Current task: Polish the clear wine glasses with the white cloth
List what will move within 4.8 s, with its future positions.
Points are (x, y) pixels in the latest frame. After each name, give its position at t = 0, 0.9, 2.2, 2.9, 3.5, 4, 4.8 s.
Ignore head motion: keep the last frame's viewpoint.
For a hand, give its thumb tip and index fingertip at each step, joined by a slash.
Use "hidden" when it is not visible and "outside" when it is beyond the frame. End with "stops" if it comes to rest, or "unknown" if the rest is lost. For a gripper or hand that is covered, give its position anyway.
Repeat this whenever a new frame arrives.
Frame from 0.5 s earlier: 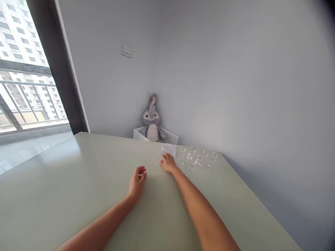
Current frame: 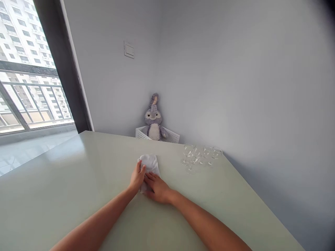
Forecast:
white cloth: (150, 167) (90, 152) (188, 207) (206, 213) (178, 207) (176, 212) (176, 212)
clear wine glass: (191, 160) (191, 160) (191, 160) (191, 160) (189, 157) (152, 156) (118, 145)
left hand: (144, 166)/(143, 160) (100, 155)/(95, 153) (143, 198)/(143, 187) (160, 185)/(162, 180) (195, 166)/(192, 163) (155, 159)/(154, 159) (142, 156)/(143, 153)
right hand: (147, 193)/(144, 177) (161, 227)/(155, 228) (189, 232)/(183, 207) (188, 212)/(192, 207) (169, 214)/(168, 213) stops

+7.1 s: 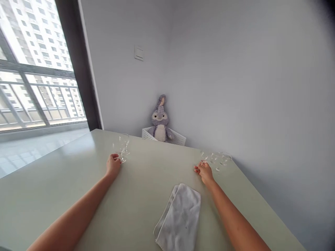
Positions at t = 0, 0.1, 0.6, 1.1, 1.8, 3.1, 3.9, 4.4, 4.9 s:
clear wine glass: (205, 160) (202, 160) (161, 165) (129, 164) hidden (112, 158) stops
clear wine glass: hidden hidden (219, 163) (219, 163) (214, 166) (134, 174) (115, 172) (102, 171) (102, 171)
clear wine glass: hidden hidden (223, 161) (223, 161) (223, 161) (223, 161) (223, 164) (182, 168) (159, 173)
right hand: (198, 165)/(200, 161) (195, 164)/(196, 161) (160, 174)/(159, 168) (178, 179)/(175, 175) (214, 175)/(214, 173) (170, 186)/(167, 187) (217, 167)/(220, 165) (178, 169)/(177, 168) (141, 202)/(135, 198)

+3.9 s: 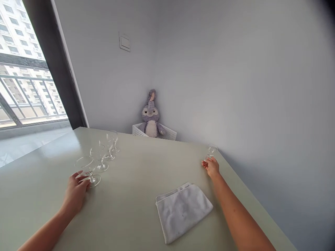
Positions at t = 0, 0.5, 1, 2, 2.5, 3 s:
white cloth: (183, 211) (183, 211) (183, 211) (132, 197) (167, 150) (224, 173)
clear wine glass: (103, 172) (88, 172) stops
clear wine glass: (210, 155) (172, 162) (150, 168) (78, 188) stops
right hand: (205, 159)/(207, 157) (169, 163)/(168, 162) (131, 199)/(126, 195) (132, 205)/(129, 189) (160, 153)/(163, 150) (216, 172)/(216, 168)

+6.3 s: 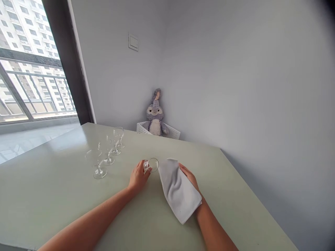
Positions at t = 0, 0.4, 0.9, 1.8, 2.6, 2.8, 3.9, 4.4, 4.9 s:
white cloth: (178, 190) (169, 196) (164, 183) (159, 192) (165, 196) (167, 193) (167, 181) (166, 171) (166, 180)
clear wine glass: (150, 165) (149, 166) (152, 169) (155, 178) (156, 182) (159, 177) (154, 180) (157, 176) (164, 174)
left hand: (149, 168)/(148, 166) (148, 167)/(148, 164) (149, 169)/(149, 161) (155, 179)/(160, 171) (157, 183)/(154, 188) (159, 180)/(159, 178) (155, 178)/(155, 186) (151, 180)/(150, 185) (159, 178)/(162, 168)
right hand: (183, 168)/(179, 168) (160, 186)/(157, 180) (177, 170)/(174, 169) (162, 180)/(159, 184) (166, 193)/(167, 195) (168, 181)/(166, 184) (168, 182)/(167, 182) (158, 183)/(154, 172) (179, 168)/(165, 167)

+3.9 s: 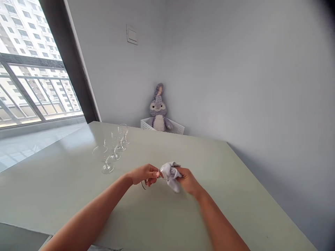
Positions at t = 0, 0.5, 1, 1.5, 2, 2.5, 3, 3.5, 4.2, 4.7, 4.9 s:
white cloth: (172, 175) (170, 165) (171, 174) (167, 174) (165, 169) (150, 190) (159, 197) (159, 197) (159, 197) (153, 191) (153, 189)
clear wine glass: (158, 174) (161, 170) (168, 168) (166, 165) (155, 162) (148, 156) (160, 168) (203, 148) (217, 149) stops
left hand: (160, 173)/(160, 180) (156, 174)/(156, 179) (164, 172)/(166, 162) (163, 170)/(165, 160) (156, 160)/(154, 156) (146, 151)/(142, 148) (164, 174)/(159, 158) (163, 170)/(160, 160) (162, 170)/(160, 161) (104, 160)/(94, 159) (102, 163)/(88, 157)
right hand: (173, 176)/(171, 176) (163, 177)/(158, 166) (183, 162)/(169, 161) (163, 173)/(161, 172) (165, 176)/(161, 170) (156, 196)/(151, 189) (161, 172)/(160, 173) (198, 148)/(200, 147) (215, 151)/(216, 151) (150, 206)/(143, 199) (148, 203)/(145, 183)

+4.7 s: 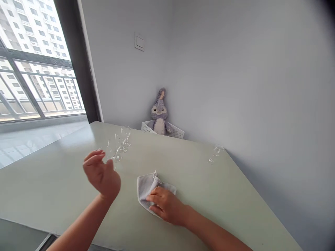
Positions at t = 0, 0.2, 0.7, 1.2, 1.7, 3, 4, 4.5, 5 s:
white cloth: (153, 193) (153, 192) (164, 187) (164, 177) (163, 184) (169, 180) (167, 165) (163, 165) (157, 173)
clear wine glass: (107, 158) (107, 158) (113, 162) (155, 161) (158, 168) (163, 172) (163, 168) (162, 161) (151, 164)
left hand: (111, 162)/(102, 160) (106, 163)/(93, 157) (121, 161)/(113, 156) (158, 166)/(156, 155) (158, 170)/(164, 162) (162, 177)/(161, 176) (160, 172)/(162, 165) (155, 168)/(160, 157) (156, 162)/(153, 157)
right hand: (151, 208)/(145, 200) (148, 205)/(146, 185) (165, 177)/(163, 179) (169, 169)/(165, 166) (165, 170)/(162, 172) (168, 181)/(165, 179) (172, 155)/(166, 158) (158, 166)/(153, 164) (158, 167)/(155, 170)

